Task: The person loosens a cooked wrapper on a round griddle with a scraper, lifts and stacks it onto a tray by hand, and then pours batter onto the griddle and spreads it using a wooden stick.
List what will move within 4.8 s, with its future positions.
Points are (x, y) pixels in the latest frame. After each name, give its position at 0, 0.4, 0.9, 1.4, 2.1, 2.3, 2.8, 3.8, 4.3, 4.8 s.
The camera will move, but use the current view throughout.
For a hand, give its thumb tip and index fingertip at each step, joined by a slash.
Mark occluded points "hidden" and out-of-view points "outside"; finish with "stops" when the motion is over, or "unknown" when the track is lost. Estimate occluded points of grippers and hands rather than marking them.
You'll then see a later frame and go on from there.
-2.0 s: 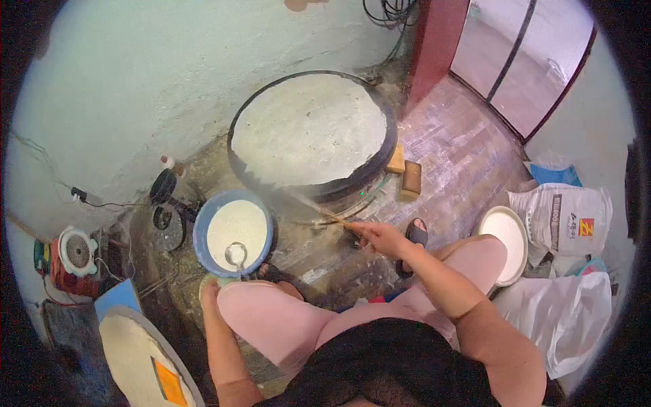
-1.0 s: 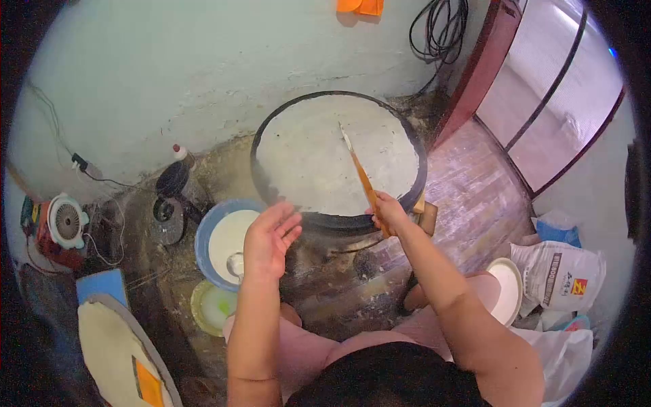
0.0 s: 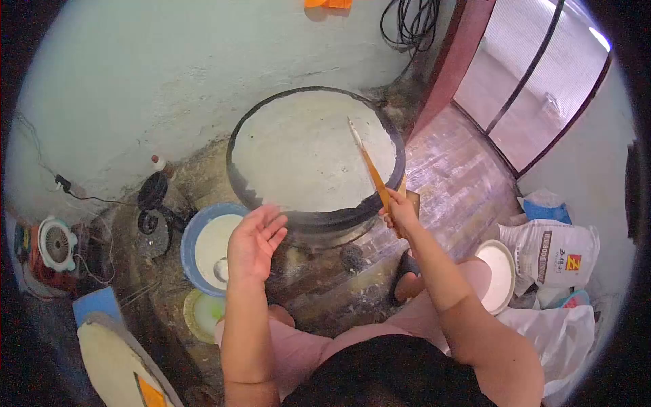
wooden spreading stick: (373, 173) (367, 177) (379, 201) (365, 218) (335, 181) (324, 169) (296, 148) (274, 130) (270, 141) (321, 143)
left hand: (260, 214)/(269, 207) (265, 214)/(276, 209) (268, 215)/(279, 209) (281, 215)/(291, 211) (275, 218)/(286, 212) (275, 214)/(284, 209) (279, 213)/(289, 210) stops
right hand: (389, 199)/(385, 188) (378, 210)/(375, 196) (398, 241)/(395, 228) (392, 265)/(388, 251) (364, 207)/(356, 202) (350, 188)/(342, 182) (311, 161)/(306, 158) (283, 143)/(285, 140) (285, 152)/(285, 149) (336, 159)/(331, 155)

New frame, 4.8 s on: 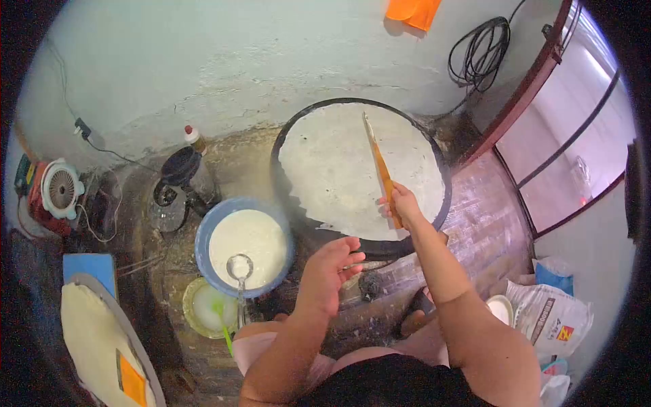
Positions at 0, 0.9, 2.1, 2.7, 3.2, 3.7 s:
wooden spreading stick: (381, 168) (390, 173) (270, 246) stops
orange scraper: (131, 379) (131, 379) (131, 379) (131, 379) (108, 366) (247, 274)
left hand: (345, 246)/(353, 242) (351, 246)/(360, 242) (322, 242)/(333, 234) (134, 360)/(127, 362) (123, 375)/(124, 378) (246, 348)/(245, 334)
right hand: (393, 189)/(387, 182) (400, 209)/(399, 199) (316, 300)/(311, 289) (362, 316)/(359, 311) (356, 316)/(352, 311) (300, 353)/(288, 313)

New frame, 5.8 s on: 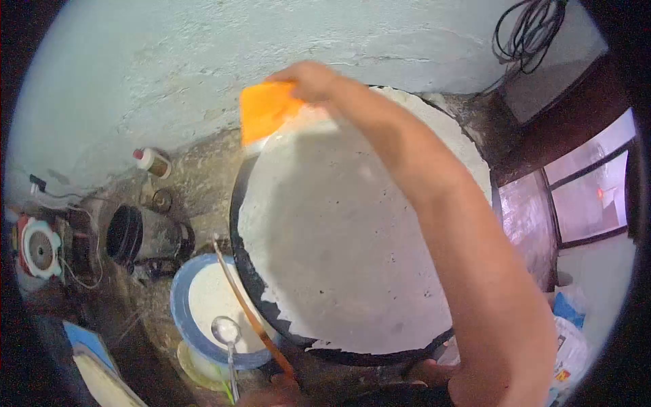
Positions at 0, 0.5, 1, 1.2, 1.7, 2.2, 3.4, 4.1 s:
orange scraper: hidden outside (521, 267) (500, 293) outside outside outside outside
thin round wrapper: (361, 224) (361, 224) (361, 224) (361, 224) (361, 224) (394, 204) (382, 258) outside

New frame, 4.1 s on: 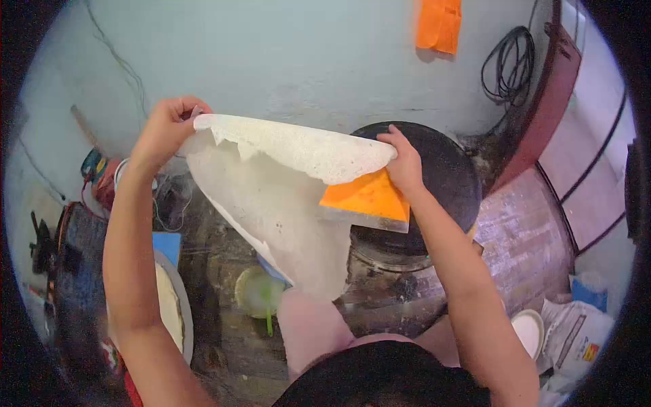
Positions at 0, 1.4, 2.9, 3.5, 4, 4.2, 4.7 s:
wooden spreading stick: (317, 255) (317, 255) (317, 255) (333, 241) (337, 245) (318, 243) (302, 283)
orange scraper: (366, 199) (220, 280) (182, 262) (141, 269) (145, 276) stops
thin round wrapper: (290, 188) (146, 315) stops
left hand: (210, 121)/(211, 122) (147, 373)/(142, 365) (193, 284)/(199, 279) (144, 280)/(145, 275) (259, 318)/(252, 312) (273, 323)/(262, 316) (267, 322)/(271, 326)
right hand: (383, 153)/(387, 128) (204, 249)/(194, 237) (208, 267)/(210, 261) (316, 268)/(318, 268) (323, 275)/(328, 274) (328, 268)/(331, 265) (291, 277)/(291, 275)

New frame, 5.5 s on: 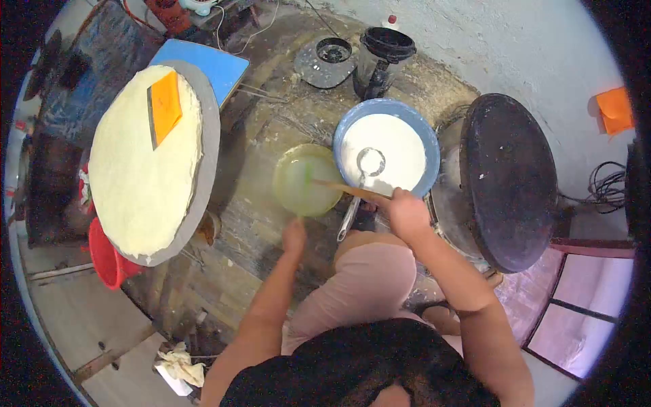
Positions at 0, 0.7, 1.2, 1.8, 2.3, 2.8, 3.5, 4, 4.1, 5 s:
wooden spreading stick: (356, 191) (367, 198) (357, 195) (413, 202) (472, 215) (491, 212) (492, 214) (494, 215) (497, 216) (529, 217)
green brush: (303, 198) (297, 200) (298, 196) (326, 200) (396, 218) stops
metal ladle: (359, 188) (359, 188) (359, 188) (359, 188) (364, 177) (368, 175) (365, 177) (383, 189) (382, 184) (473, 111)
left hand: (302, 222)/(299, 224) (292, 227)/(286, 223) (291, 217)/(297, 222) (322, 219)/(315, 213) (375, 198)/(376, 205) (368, 195)/(362, 195) (369, 193)/(362, 189) (387, 201)/(394, 206) (385, 201)/(393, 206) (502, 152)/(501, 154)
right hand: (394, 210)/(379, 199) (401, 217)/(384, 203) (397, 221)/(387, 207) (452, 241)/(447, 227) (487, 281)/(488, 267) (498, 283)/(502, 267) (497, 289)/(500, 274) (497, 290)/(500, 274) (497, 291)/(500, 277) (516, 283)/(518, 274)

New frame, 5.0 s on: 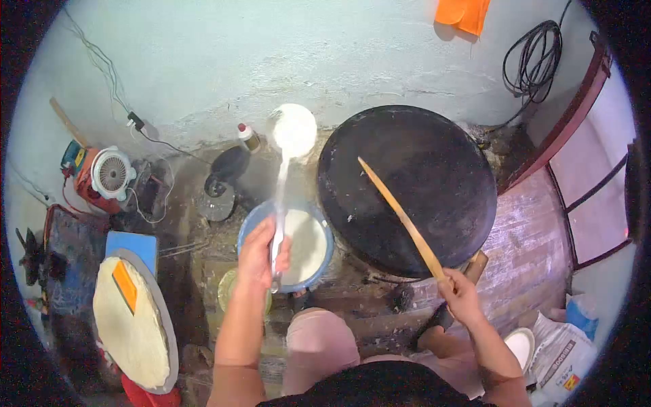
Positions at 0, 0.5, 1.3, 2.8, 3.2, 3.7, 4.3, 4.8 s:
wooden spreading stick: (405, 220) (379, 191) (392, 191) (390, 156) (392, 148) (378, 153) (416, 150) (414, 157)
metal ladle: (283, 183) (335, 183) (334, 171) (279, 257) stops
left hand: (271, 221)/(284, 217) (340, 203)/(341, 192) (341, 188)/(338, 179) (275, 276)/(284, 267) stops
right hand: (441, 285)/(441, 274) (419, 239)/(415, 218) (432, 237)/(426, 220) (415, 196)/(411, 179) (409, 182)/(406, 169) (404, 183)/(402, 169) (423, 185)/(427, 168) (426, 196)/(427, 176)

